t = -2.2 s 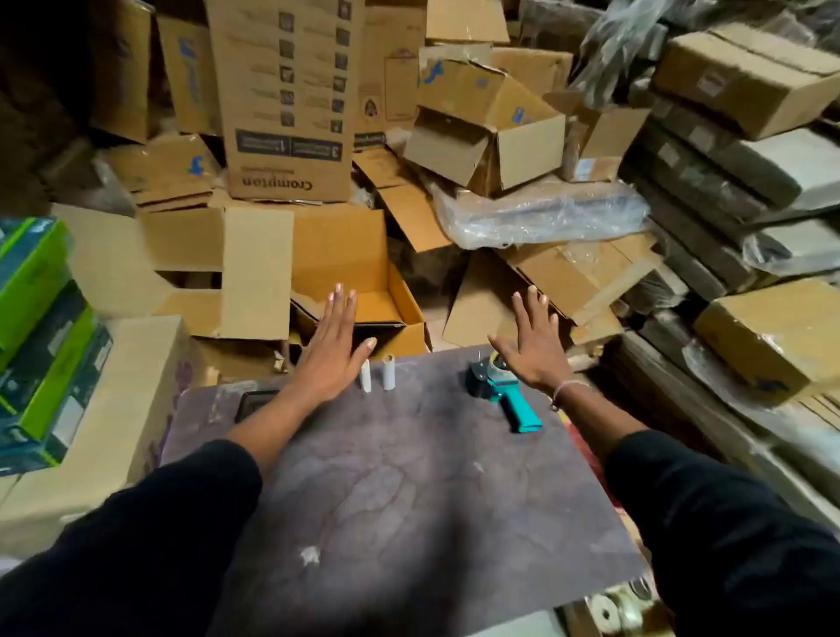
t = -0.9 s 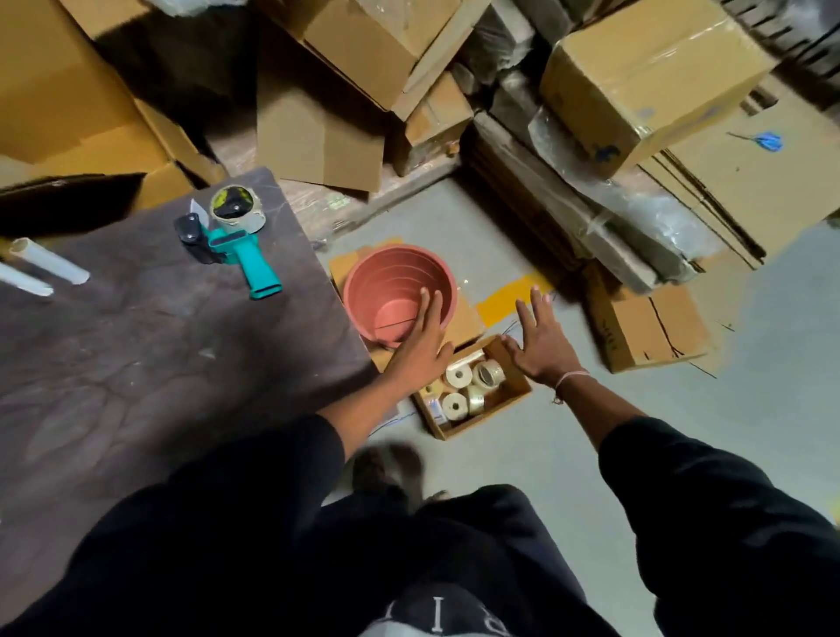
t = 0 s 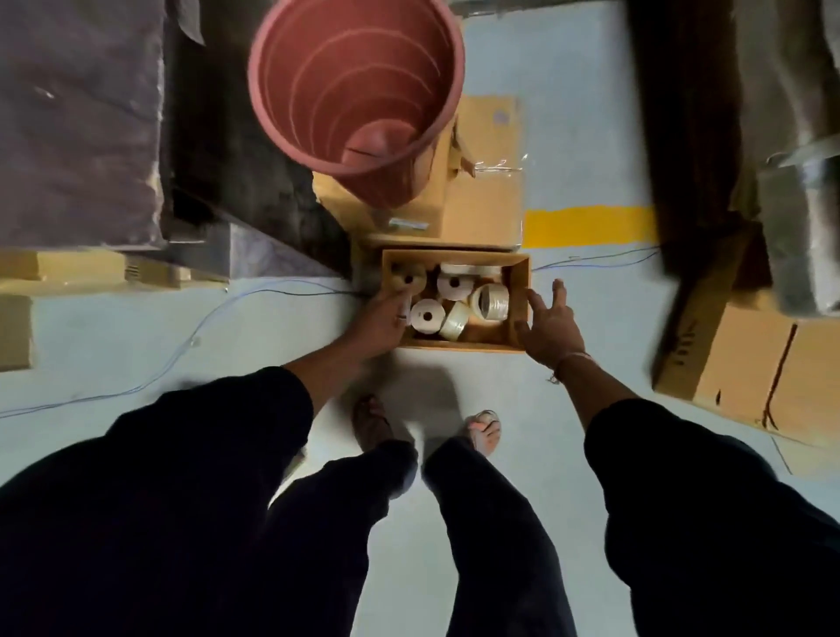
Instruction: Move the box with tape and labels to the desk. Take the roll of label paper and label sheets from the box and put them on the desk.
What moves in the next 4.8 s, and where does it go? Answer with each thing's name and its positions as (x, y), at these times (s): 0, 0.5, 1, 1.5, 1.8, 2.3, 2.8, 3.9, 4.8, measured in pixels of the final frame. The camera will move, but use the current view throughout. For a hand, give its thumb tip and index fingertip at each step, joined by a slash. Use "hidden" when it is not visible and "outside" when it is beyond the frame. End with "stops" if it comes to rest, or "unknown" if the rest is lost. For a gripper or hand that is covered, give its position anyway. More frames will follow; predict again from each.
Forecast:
open brown cardboard box: (454, 301) (456, 299) (456, 300) (465, 307) (467, 310) (348, 206) outside outside outside
white label roll: (454, 284) (453, 284) (456, 291) (464, 292) (465, 300) (289, 168) outside outside outside
white label roll: (427, 315) (428, 316) (427, 323) (416, 342) (387, 373) (181, 339) outside outside outside
yellowish label roll: (408, 278) (409, 280) (407, 287) (384, 284) (329, 283) outside outside outside outside
stack of printed label sheets: (471, 269) (468, 271) (471, 277) (492, 271) (523, 261) hidden hidden outside hidden
clear tape roll: (454, 320) (455, 321) (456, 329) (464, 354) (461, 396) (327, 365) outside outside outside
clear tape roll: (495, 301) (492, 302) (498, 309) (535, 325) (592, 359) (588, 271) outside outside hidden
clear tape roll: (483, 306) (482, 306) (487, 315) (514, 334) (547, 370) (490, 324) (102, 110) outside outside
marker package: (403, 311) (402, 312) (399, 321) (371, 339) (307, 359) outside outside outside outside
left hand: (401, 325)/(411, 296) (409, 291)/(401, 290) (395, 296)/(389, 281) (363, 305)/(354, 277) (253, 300)/(257, 250) outside outside outside outside
right hand: (520, 321)/(530, 292) (510, 301)/(514, 287) (528, 307)/(529, 286) (588, 333)/(581, 291) (693, 362)/(683, 277) outside outside outside outside

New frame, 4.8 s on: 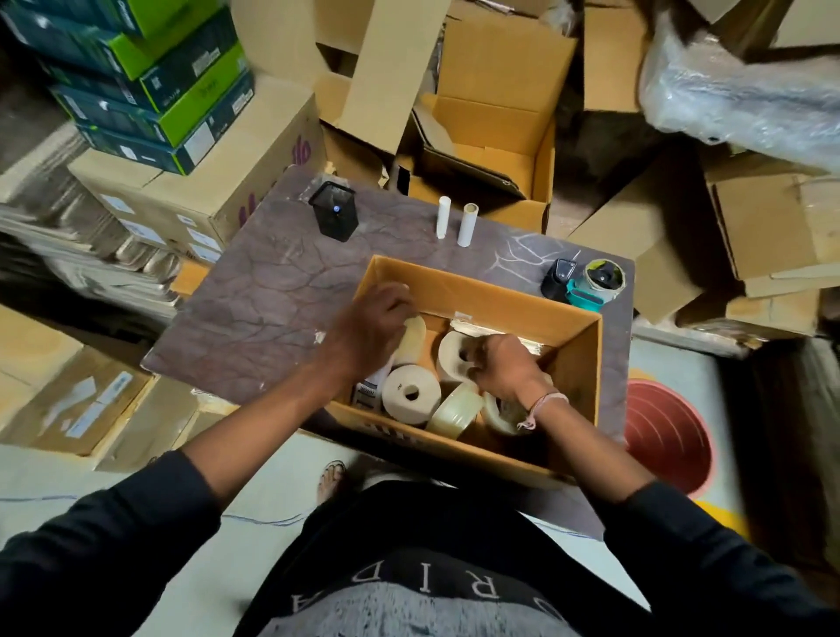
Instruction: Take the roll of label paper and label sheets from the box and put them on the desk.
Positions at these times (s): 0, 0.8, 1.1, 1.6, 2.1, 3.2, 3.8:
white label roll: (459, 355) (450, 346) (452, 343) (465, 343) (486, 363) (424, 234) (266, 224)
white label roll: (411, 393) (411, 393) (411, 393) (411, 393) (415, 403) (338, 263) (216, 289)
left hand: (396, 331)/(408, 313) (409, 329)/(425, 312) (404, 351)/(413, 331) (413, 373)/(421, 361) (393, 402)/(426, 382) (349, 294)/(336, 222) (239, 302)/(207, 262)
right hand: (468, 375)/(471, 369) (443, 357)/(482, 331) (434, 371)/(478, 334) (449, 364)/(482, 318) (468, 356)/(497, 332) (427, 247)/(453, 193) (251, 241)/(285, 201)

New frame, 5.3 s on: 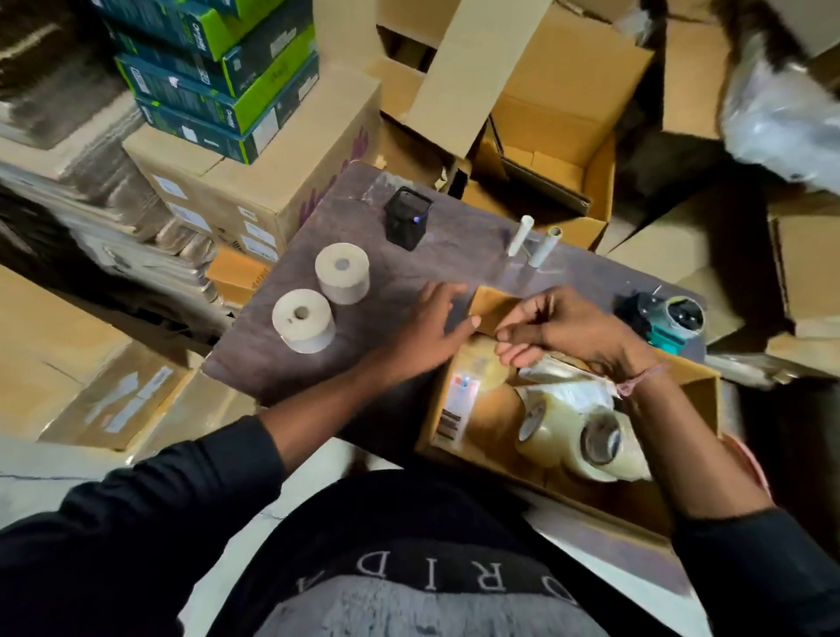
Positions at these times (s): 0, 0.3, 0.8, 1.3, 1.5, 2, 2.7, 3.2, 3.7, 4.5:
yellowish label roll: (480, 364) (480, 364) (479, 364) (481, 357) (482, 357) (523, 378) (396, 258) (321, 261) stops
left hand: (474, 322)/(465, 295) (479, 312)/(475, 289) (478, 316)/(474, 290) (479, 316)/(475, 291) (478, 316)/(475, 290) (479, 306)/(477, 292) (335, 305)/(328, 286) (326, 332)/(296, 303) (317, 317)/(292, 303) (540, 351)/(543, 343)
right hand: (507, 341)/(503, 341) (532, 393)/(529, 380) (499, 406)/(494, 345) (487, 381)/(490, 361) (478, 398)/(481, 367) (521, 390)/(539, 369) (392, 289)/(406, 253) (318, 297)/(326, 262) (338, 295)/(333, 253) (597, 364)/(626, 364)

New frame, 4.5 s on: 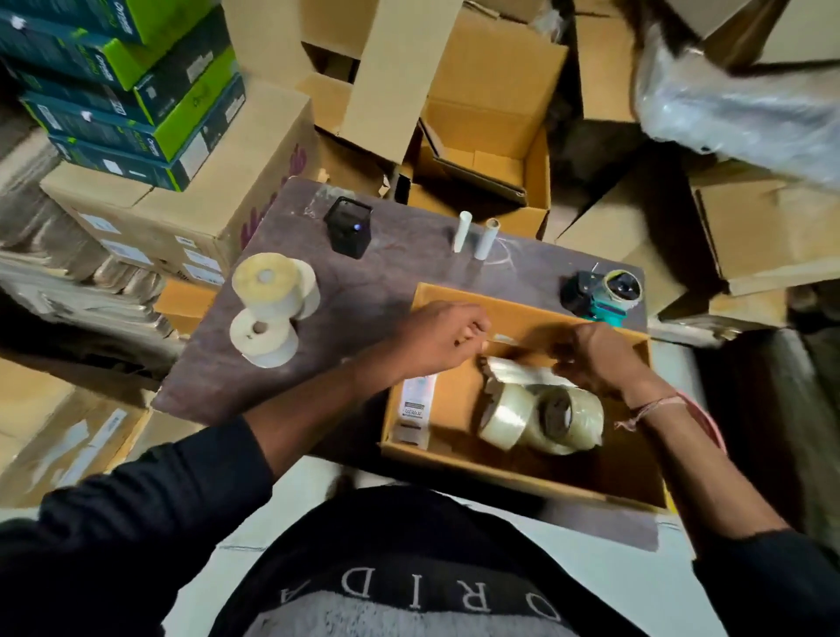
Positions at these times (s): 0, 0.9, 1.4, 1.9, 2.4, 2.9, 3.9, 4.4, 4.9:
stack of printed label sheets: (525, 374) (511, 340) (507, 308) (440, 227) (424, 249) (408, 242) (341, 306) (349, 307) (361, 296)
left hand: (481, 338)/(484, 330) (477, 361)/(476, 325) (465, 294)/(460, 290) (404, 223)/(397, 208) (392, 268)/(391, 256) (381, 259)/(375, 254) (318, 334)/(329, 330) (317, 349)/(317, 362) (360, 290)/(368, 287)
right hand: (539, 344)/(568, 340) (527, 343)/(520, 338) (504, 315)/(507, 301) (454, 245)/(460, 228) (434, 269)/(446, 248) (414, 265)/(428, 251) (360, 292)/(365, 289) (360, 307)/(358, 309) (391, 239)/(389, 244)

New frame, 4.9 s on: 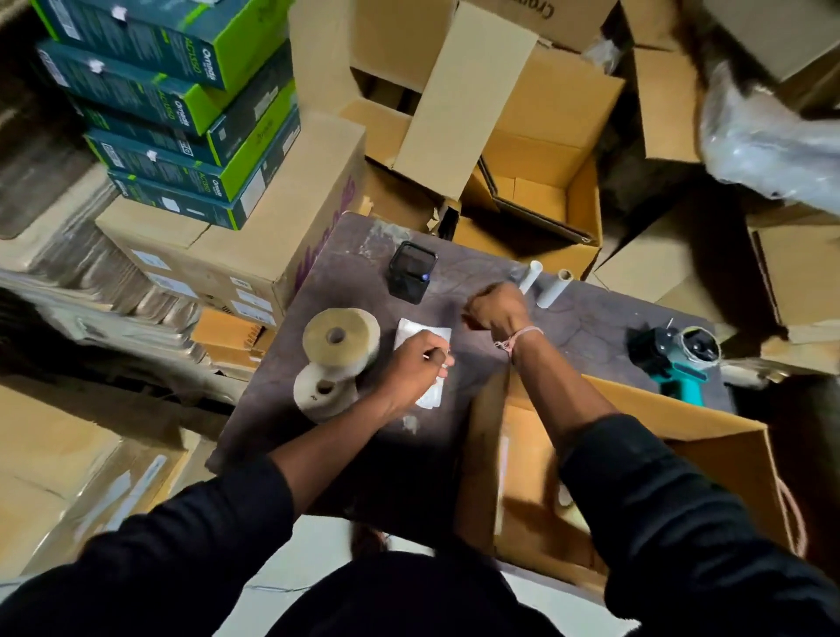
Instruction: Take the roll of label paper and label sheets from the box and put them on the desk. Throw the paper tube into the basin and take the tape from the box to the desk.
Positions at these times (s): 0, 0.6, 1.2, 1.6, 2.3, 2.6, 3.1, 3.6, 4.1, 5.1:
thin white paper tube: (529, 277) (531, 276) (560, 288) (711, 337) (780, 489) (780, 489) hidden hidden hidden hidden
white paper tube with brown core: (554, 289) (557, 286) (591, 291) (740, 349) (778, 506) (778, 506) hidden hidden hidden hidden
clear tape roll: (588, 494) (588, 494) (588, 494) (588, 494) (588, 494) (588, 494) (588, 494) (567, 486) (554, 480) (598, 318)
clear tape roll: (666, 503) (666, 503) (666, 503) (666, 503) (666, 503) (666, 503) (666, 503) (661, 501) (656, 501) (730, 337)
clear tape roll: (631, 503) (631, 503) (631, 503) (631, 503) (631, 503) (631, 503) (631, 503) (631, 503) (634, 506) (689, 358)
left hand: (437, 353)/(446, 351) (537, 287)/(528, 265) (574, 284)/(563, 268) (724, 331)/(714, 311) (817, 446)/(814, 418) outside (674, 481)/(648, 458) (601, 494)/(584, 458) (570, 463)/(580, 453) (598, 302)/(593, 301)
right hand: (471, 299)/(465, 302) (573, 288)/(582, 272) (613, 285)/(616, 283) (783, 341)/(789, 340) outside (839, 445)/outside (730, 465)/(725, 465) (670, 483)/(660, 471) (658, 471)/(648, 474) (726, 339)/(736, 342)

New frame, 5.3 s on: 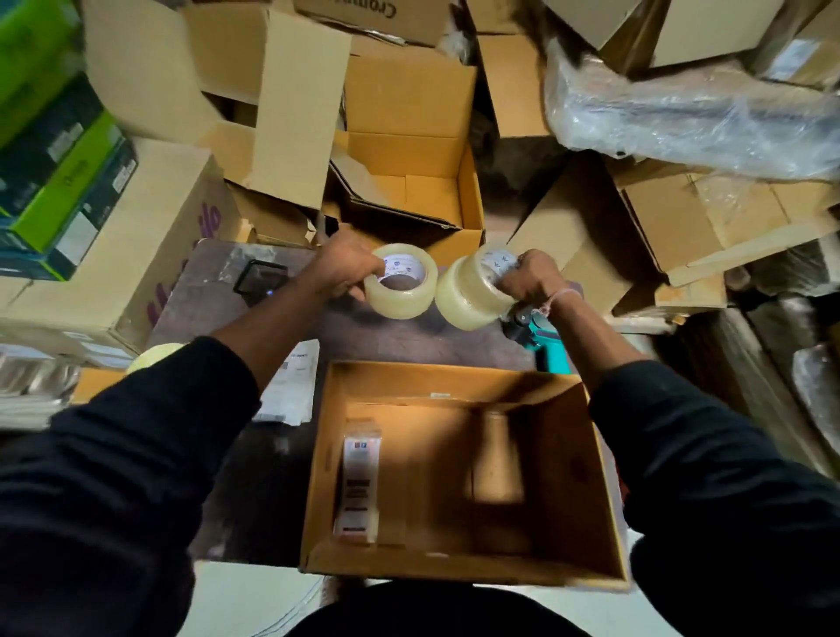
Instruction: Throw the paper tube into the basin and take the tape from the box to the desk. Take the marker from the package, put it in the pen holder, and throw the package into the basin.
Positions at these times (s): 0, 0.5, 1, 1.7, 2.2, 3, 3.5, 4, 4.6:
clear tape roll: (400, 281) (387, 308) (387, 308) (381, 307) (379, 309) (379, 309) (379, 309) (379, 309) hidden
clear tape roll: (491, 278) (449, 300) (475, 297) (415, 297) stops
clear tape roll: (465, 298) (433, 311) stops
marker package: (358, 486) (358, 486) (358, 486) (358, 486) (358, 486) (358, 482) (386, 482) (394, 465) (288, 370)
left hand: (381, 276)/(375, 273) (376, 302)/(360, 303) (378, 307)/(366, 301) (364, 325)/(357, 325) (366, 329)/(370, 331) (344, 363)/(331, 356) (347, 362)/(337, 366) (332, 354)/(334, 363) (287, 398)/(297, 365)
right hand: (497, 280)/(505, 282) (459, 304)/(469, 300) (480, 300)/(492, 307) (426, 306)/(431, 312) (389, 348)/(393, 361) (366, 480)/(364, 477) (392, 472)/(392, 467) (402, 454)/(398, 436) (288, 357)/(296, 343)

